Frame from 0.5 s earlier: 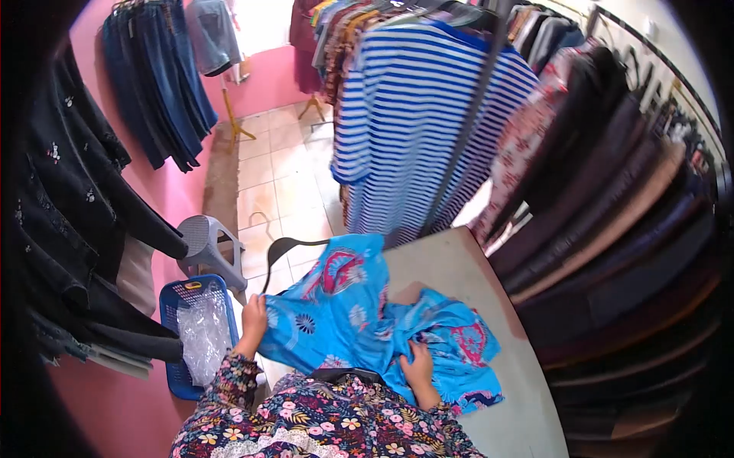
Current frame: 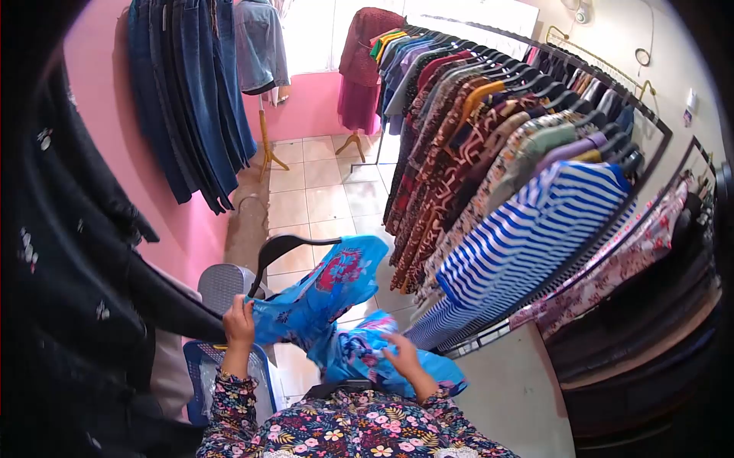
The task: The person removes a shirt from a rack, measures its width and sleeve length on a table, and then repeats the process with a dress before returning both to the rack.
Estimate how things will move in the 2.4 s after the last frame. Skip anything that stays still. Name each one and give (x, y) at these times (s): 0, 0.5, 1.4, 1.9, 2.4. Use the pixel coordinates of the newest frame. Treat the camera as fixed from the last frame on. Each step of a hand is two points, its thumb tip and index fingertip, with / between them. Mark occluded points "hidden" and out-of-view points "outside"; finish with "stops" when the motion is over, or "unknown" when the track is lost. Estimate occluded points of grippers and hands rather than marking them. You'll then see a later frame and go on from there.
blue patterned dress on a black hanger: (315, 300) (335, 157) (356, 93) (381, 115) (355, 62)
left hand: (251, 300)/(247, 299) (296, 134)/(289, 130) (358, 79)/(362, 78) (374, 59)/(391, 56) (400, 85)/(411, 89)
right hand: (384, 351)/(385, 337) (405, 155)/(418, 142) (393, 89)/(398, 84) (378, 92)/(386, 88) (349, 43)/(356, 38)

